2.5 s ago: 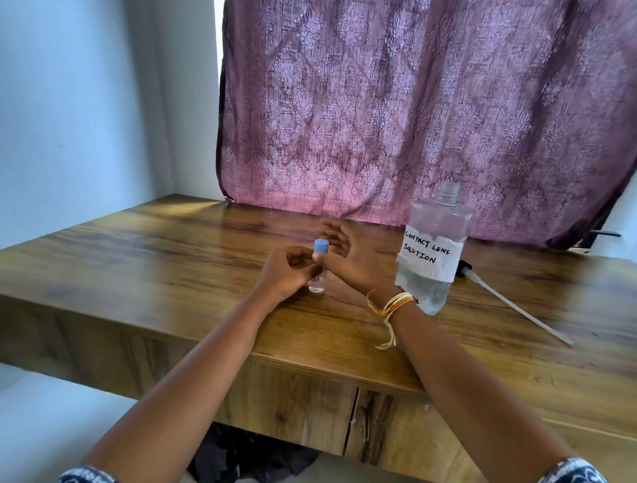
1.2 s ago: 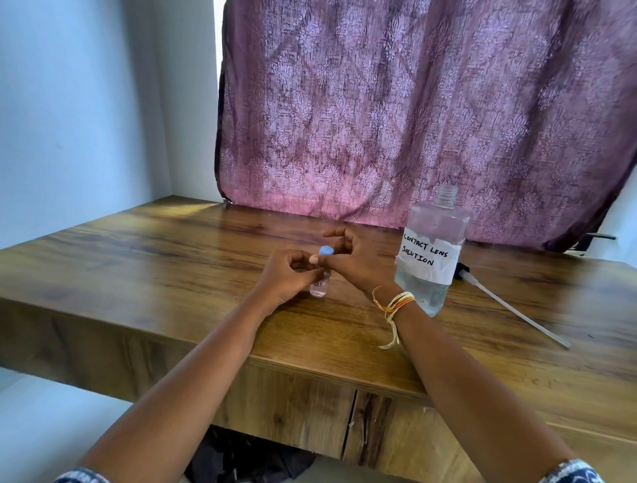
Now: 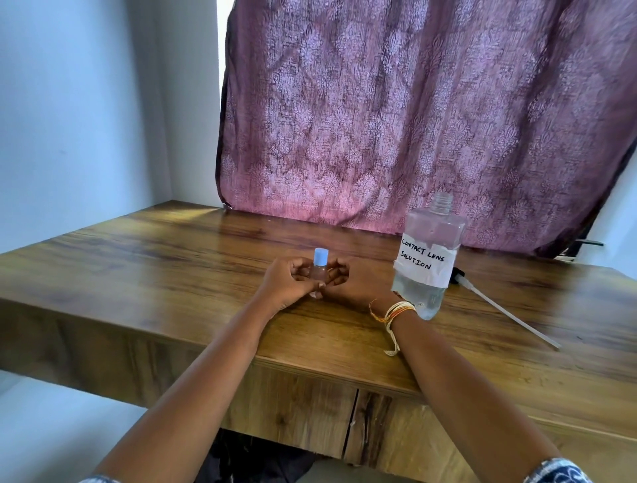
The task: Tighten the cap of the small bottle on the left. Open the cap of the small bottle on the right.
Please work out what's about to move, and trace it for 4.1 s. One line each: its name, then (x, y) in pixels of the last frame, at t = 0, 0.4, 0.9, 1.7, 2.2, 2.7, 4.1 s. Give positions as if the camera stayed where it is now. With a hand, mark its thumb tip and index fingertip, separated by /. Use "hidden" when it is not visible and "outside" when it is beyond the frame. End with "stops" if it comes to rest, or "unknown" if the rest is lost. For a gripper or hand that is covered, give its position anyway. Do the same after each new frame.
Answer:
small clear bottle: hidden hidden hidden hidden (414, 261) (416, 276) (431, 307)
small blue cap: hidden hidden hidden hidden (416, 249) (423, 255) (437, 279)
large contact lens solution bottle: (427, 260) (427, 260) (427, 260) (428, 259) (487, 260) (491, 260) (500, 259)
left hand: (322, 288)/(317, 265) (315, 286)/(313, 268) (324, 299)/(328, 295) (386, 268)/(386, 262) (425, 261)/(405, 252) (433, 273)/(419, 266) (443, 307)/(443, 302)
right hand: (318, 295)/(319, 274) (322, 288)/(322, 275) (336, 304)/(337, 290) (411, 277)/(435, 257) (471, 279)/(485, 263) (471, 276)/(486, 259) (436, 282)/(437, 265)

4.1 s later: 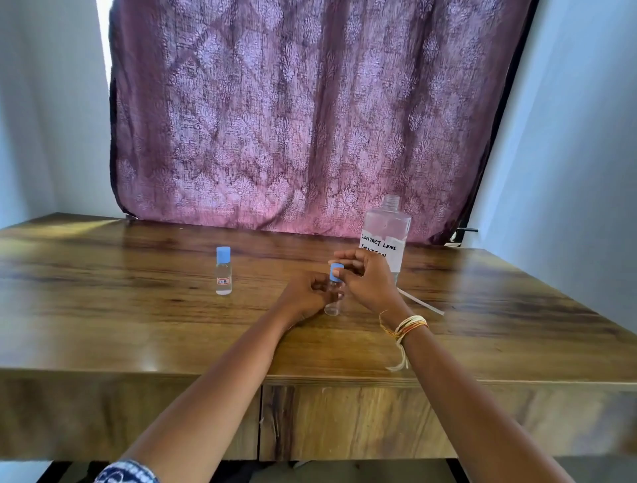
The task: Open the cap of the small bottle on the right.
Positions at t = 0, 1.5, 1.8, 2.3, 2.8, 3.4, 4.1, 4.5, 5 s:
small clear bottle: (333, 297) (335, 296) (334, 296) (334, 296) (334, 295) (335, 295) (309, 276) stops
small blue cap: (336, 271) (338, 271) (338, 271) (338, 271) (338, 268) (338, 270) (336, 258) (319, 268) (317, 274)
left hand: (343, 296)/(344, 291) (345, 299)/(344, 290) (344, 299)/(343, 290) (345, 298)/(345, 291) (344, 299)/(342, 290) (344, 299)/(343, 290) (320, 284)/(316, 275) (314, 285)/(311, 274) (319, 286)/(308, 270)
right hand: (335, 273)/(335, 258) (333, 280)/(341, 259) (333, 279)/(342, 255) (332, 280)/(345, 255) (337, 276)/(348, 255) (336, 278)/(346, 255) (333, 263)/(332, 252) (317, 278)/(318, 262) (324, 284)/(330, 271)

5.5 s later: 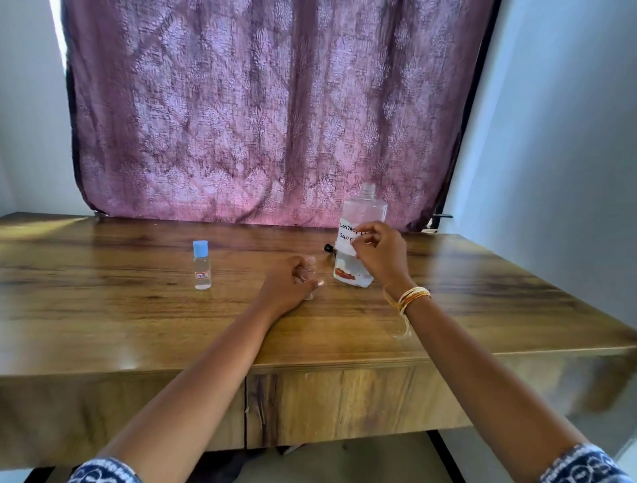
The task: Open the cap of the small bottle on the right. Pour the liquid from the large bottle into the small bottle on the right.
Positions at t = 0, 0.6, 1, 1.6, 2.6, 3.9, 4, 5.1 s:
large contact lens solution bottle: (359, 238) (359, 238) (352, 244) (348, 248) (363, 252) (367, 247) stops
left hand: (319, 283)/(312, 273) (316, 273)/(316, 272) (319, 274)/(312, 267) (320, 268)/(318, 264) (316, 269)/(315, 263) stops
right hand: (359, 241)/(357, 235) (339, 232)/(374, 216) (334, 240)/(355, 216) (337, 268)/(347, 229) (341, 263)/(347, 231) (349, 258)/(348, 230) (349, 256)/(348, 229) (353, 252)/(348, 227)

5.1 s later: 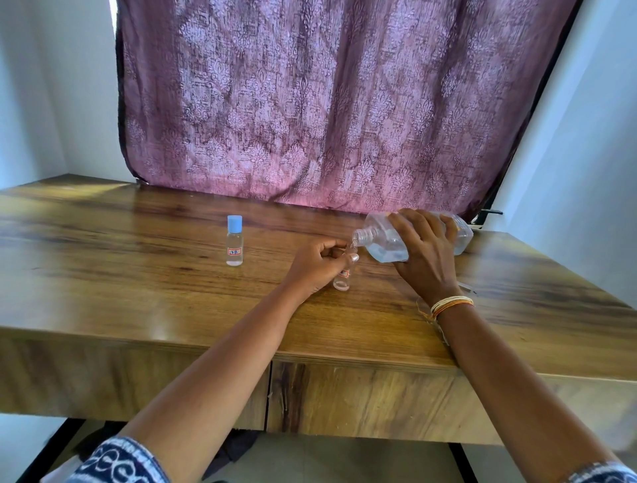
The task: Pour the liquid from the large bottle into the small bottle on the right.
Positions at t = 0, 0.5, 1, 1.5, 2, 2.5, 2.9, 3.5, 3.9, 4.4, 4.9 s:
large contact lens solution bottle: (414, 237) (414, 237) (415, 237) (416, 236) (415, 236) (414, 237) (413, 237) (403, 243) (391, 229) (382, 225) (383, 226)
right hand: (395, 242)/(393, 215) (395, 244)/(393, 215) (397, 243)/(394, 214) (398, 243)/(395, 213) (399, 243)/(395, 213) (398, 243)/(395, 213) (395, 244)/(392, 214) (381, 253)/(389, 218) (373, 244)/(392, 202) (372, 225)/(383, 197) (362, 262)/(373, 234)

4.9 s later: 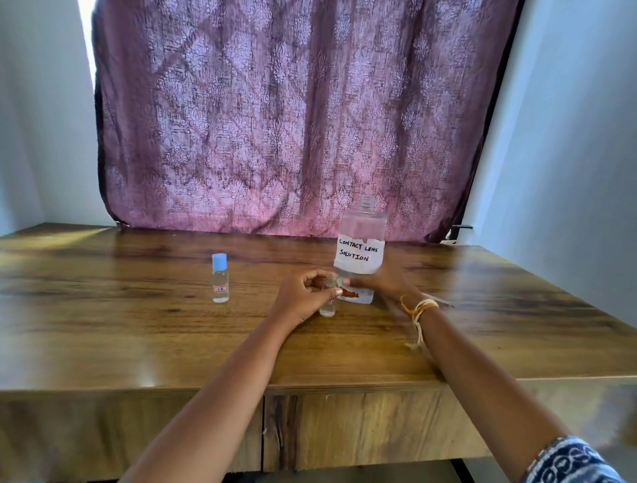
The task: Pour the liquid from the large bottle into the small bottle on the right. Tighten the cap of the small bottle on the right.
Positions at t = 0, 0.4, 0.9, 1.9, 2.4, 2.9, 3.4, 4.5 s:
small clear bottle: (328, 297) (328, 295) (317, 292) (301, 285) (301, 285) (317, 291) stops
small blue cap: hidden hidden hidden (311, 281) (331, 270) (326, 265) stops
left hand: (339, 293)/(335, 276) (339, 295)/(333, 277) (326, 291)/(321, 274) (310, 295)/(304, 278) (312, 297)/(303, 274) (327, 302)/(322, 284) (332, 307)/(325, 285) (332, 307)/(323, 287)
right hand: (344, 288)/(353, 259) (343, 288)/(359, 260) (358, 295)/(374, 279) (317, 284)/(304, 278) (326, 272)/(323, 258) (326, 268)/(332, 260) (322, 273)/(320, 260) (319, 280)/(324, 258)

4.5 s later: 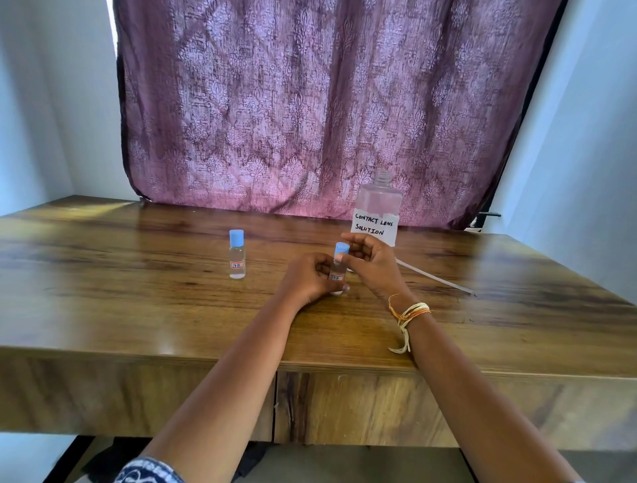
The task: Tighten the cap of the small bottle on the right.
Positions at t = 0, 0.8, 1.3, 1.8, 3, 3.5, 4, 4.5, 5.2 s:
small clear bottle: (337, 274) (337, 274) (337, 274) (337, 275) (338, 276) (331, 270) (302, 264) (293, 257) (293, 257)
small blue cap: (341, 250) (340, 251) (340, 251) (341, 251) (342, 252) (335, 249) (305, 241) (294, 235) (294, 235)
left hand: (349, 289)/(340, 268) (349, 289)/(341, 268) (348, 288)/(341, 268) (348, 289)/(341, 269) (351, 289)/(341, 272) (339, 286)/(332, 268) (290, 287)/(286, 278) (298, 283)/(301, 283) (391, 265)/(360, 237)
right hand: (336, 261)/(342, 238) (333, 266)/(346, 236) (335, 264)/(346, 233) (337, 263)/(349, 237) (336, 261)/(340, 246) (332, 279)/(336, 265) (304, 273)/(304, 263) (301, 277)/(304, 266) (402, 254)/(400, 253)

